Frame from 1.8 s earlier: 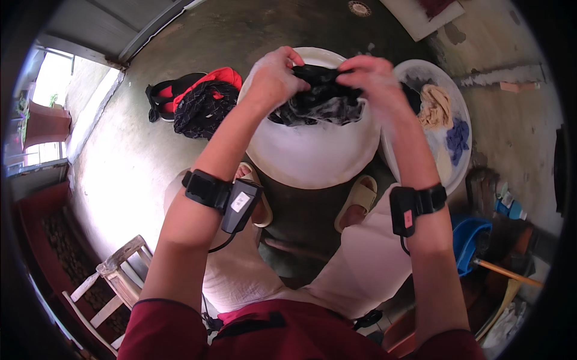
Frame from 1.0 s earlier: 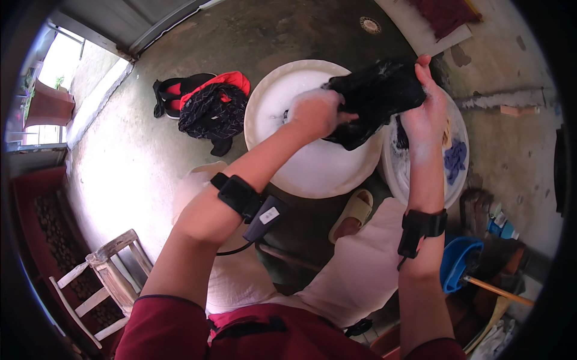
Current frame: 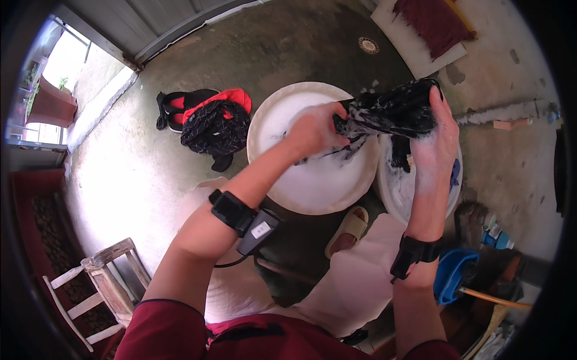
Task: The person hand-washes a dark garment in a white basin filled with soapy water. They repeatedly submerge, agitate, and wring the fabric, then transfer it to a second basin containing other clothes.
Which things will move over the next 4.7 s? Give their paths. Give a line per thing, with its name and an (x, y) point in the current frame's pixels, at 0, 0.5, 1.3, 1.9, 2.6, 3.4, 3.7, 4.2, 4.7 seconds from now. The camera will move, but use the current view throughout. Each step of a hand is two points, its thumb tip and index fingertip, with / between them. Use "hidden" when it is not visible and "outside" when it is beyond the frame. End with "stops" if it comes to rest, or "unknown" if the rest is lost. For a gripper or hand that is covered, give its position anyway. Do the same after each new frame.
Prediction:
wet black garment: (383, 112) (353, 131) (346, 133) (332, 133) (329, 144) (332, 124) (361, 114) (327, 144) (322, 141)
left hand: (352, 136)/(344, 122) (352, 110)/(340, 113) (348, 118)/(333, 114) (326, 124)/(339, 109) (323, 115)/(334, 112) (308, 96)/(311, 96) (321, 94)/(315, 91) (320, 112)/(316, 106) (302, 162)/(300, 146)
right hand: (436, 90)/(428, 78) (378, 131)/(378, 117) (374, 106)/(373, 106) (334, 148)/(329, 143) (334, 164)/(331, 156) (367, 116)/(372, 122) (438, 97)/(425, 100) (334, 128)/(342, 112) (310, 168)/(315, 154)

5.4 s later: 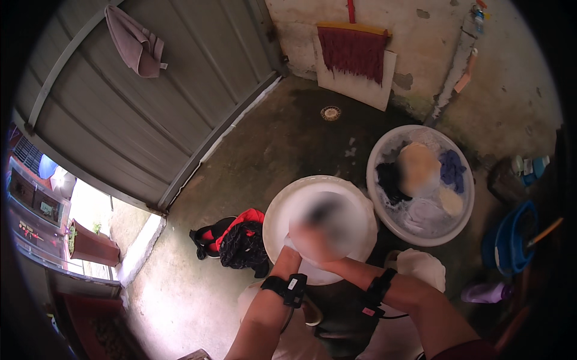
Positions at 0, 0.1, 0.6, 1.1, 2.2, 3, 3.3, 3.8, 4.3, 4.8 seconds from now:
left hand: (307, 227)/(315, 223) (309, 227)/(318, 222) (321, 223)/(324, 222) (323, 229)/(326, 230) (327, 228)/(325, 222) (315, 216)/(327, 215) (314, 218)/(322, 214) (316, 219)/(309, 220) (320, 218)/(328, 219) (331, 219)/(330, 207)
right hand: (294, 242)/(292, 239) (299, 235)/(298, 233) (327, 220)/(326, 214) (334, 239)/(333, 229) (327, 222)/(331, 216) (306, 234)/(308, 228) (314, 212)/(318, 209) (332, 228)/(342, 211) (327, 227)/(329, 214) (307, 210)/(313, 197)

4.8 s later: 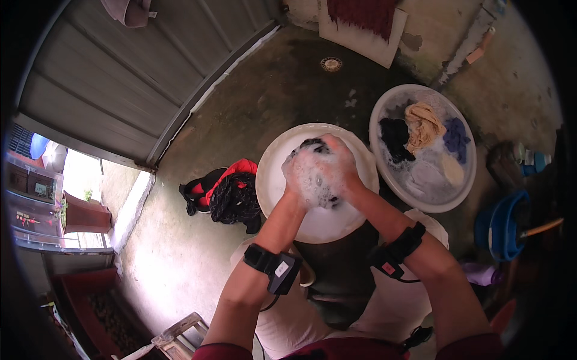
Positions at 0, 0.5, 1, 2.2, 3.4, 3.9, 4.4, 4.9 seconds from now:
wet black garment: (317, 169) (318, 170) (319, 172) (320, 173) (321, 165) (323, 173) (327, 161) (322, 170)
left hand: (332, 171)/(332, 157) (311, 160)/(304, 154) (325, 197)/(325, 192) (309, 162)/(308, 163) (321, 174)/(321, 171) (325, 195)/(320, 189) (316, 162)/(325, 159) (317, 165)/(319, 160)
right hand: (308, 159)/(314, 145) (321, 151)/(324, 150) (345, 185)/(347, 171) (329, 174)/(332, 164) (317, 167)/(322, 164) (338, 188)/(341, 183) (302, 171)/(308, 167) (329, 159)/(334, 159)

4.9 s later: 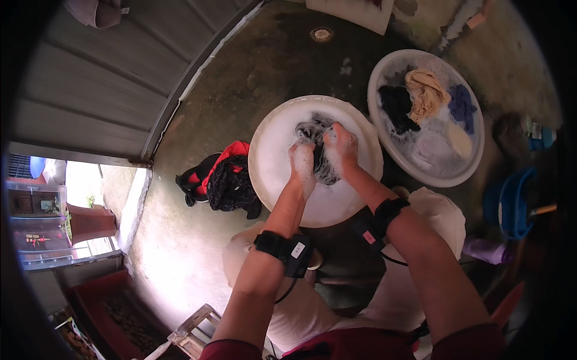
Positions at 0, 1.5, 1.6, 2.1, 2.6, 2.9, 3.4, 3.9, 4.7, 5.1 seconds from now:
wet black garment: (318, 147) (318, 132) (319, 132) (318, 142) (318, 145) (317, 142) (315, 147) (314, 146) (318, 147) (313, 140)
left hand: (313, 142)/(314, 136) (309, 127)/(315, 127) (307, 123)/(314, 133) (315, 142)/(305, 141) (324, 153)/(323, 155) (307, 133)/(322, 132) (302, 153)/(301, 153) (304, 143)/(316, 143) (310, 149)/(312, 151) (303, 150)/(317, 144)
right hand: (325, 134)/(332, 133) (308, 128)/(307, 130) (314, 140)/(311, 138) (324, 124)/(333, 126) (338, 158)/(339, 152) (300, 156)/(304, 157) (328, 139)/(339, 133) (313, 158)/(319, 142) (328, 167)/(335, 147) (303, 162)/(305, 153)

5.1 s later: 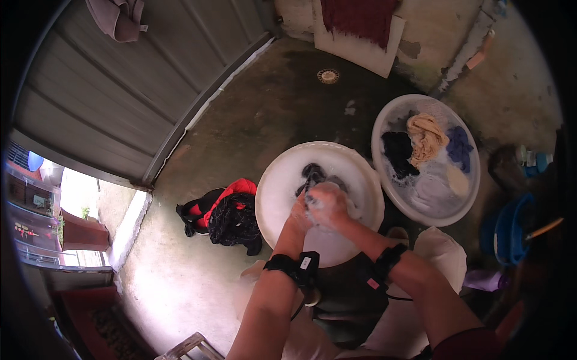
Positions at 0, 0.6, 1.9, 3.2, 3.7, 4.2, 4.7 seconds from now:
wet black garment: (318, 184) (322, 189) (311, 188) (316, 188) (321, 198) (317, 189) (318, 193)
left hand: (308, 193)/(322, 187) (323, 190)/(316, 194) (322, 203)/(317, 201) (313, 192)/(320, 194) (314, 196)/(319, 187) (322, 200)/(326, 200) (310, 199)/(318, 195)
right hand: (308, 205)/(311, 197) (335, 201)/(338, 184) (333, 204)/(330, 200) (331, 196)/(330, 194) (325, 190)/(324, 188) (331, 207)/(334, 197) (302, 214)/(307, 211)

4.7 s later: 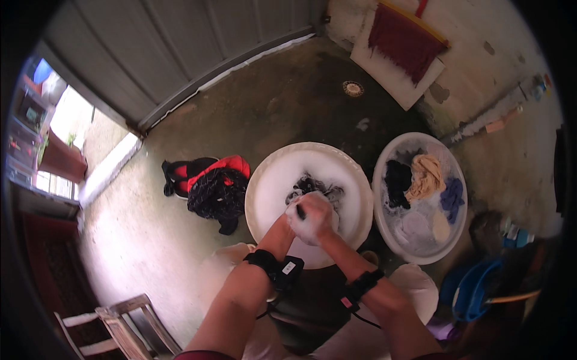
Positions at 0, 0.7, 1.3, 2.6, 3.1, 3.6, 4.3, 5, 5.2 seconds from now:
wet black garment: (314, 194) (316, 189) (316, 197) (317, 189) (324, 190) (325, 179) (329, 203) (330, 204) (328, 211)
left hand: (302, 197)/(312, 196) (317, 197)/(317, 204) (312, 197)/(313, 199) (312, 189)/(309, 199) (323, 179)/(334, 183) (331, 174)/(327, 171) (334, 235)/(341, 225) (318, 185)/(323, 184) (310, 198)/(302, 189)
right hand: (293, 210)/(298, 208) (323, 203)/(329, 195) (329, 184)/(333, 184) (322, 204)/(338, 196) (331, 185)/(332, 178) (348, 169)/(334, 167) (347, 168)/(336, 169) (333, 189)/(334, 181) (333, 196)/(334, 182)

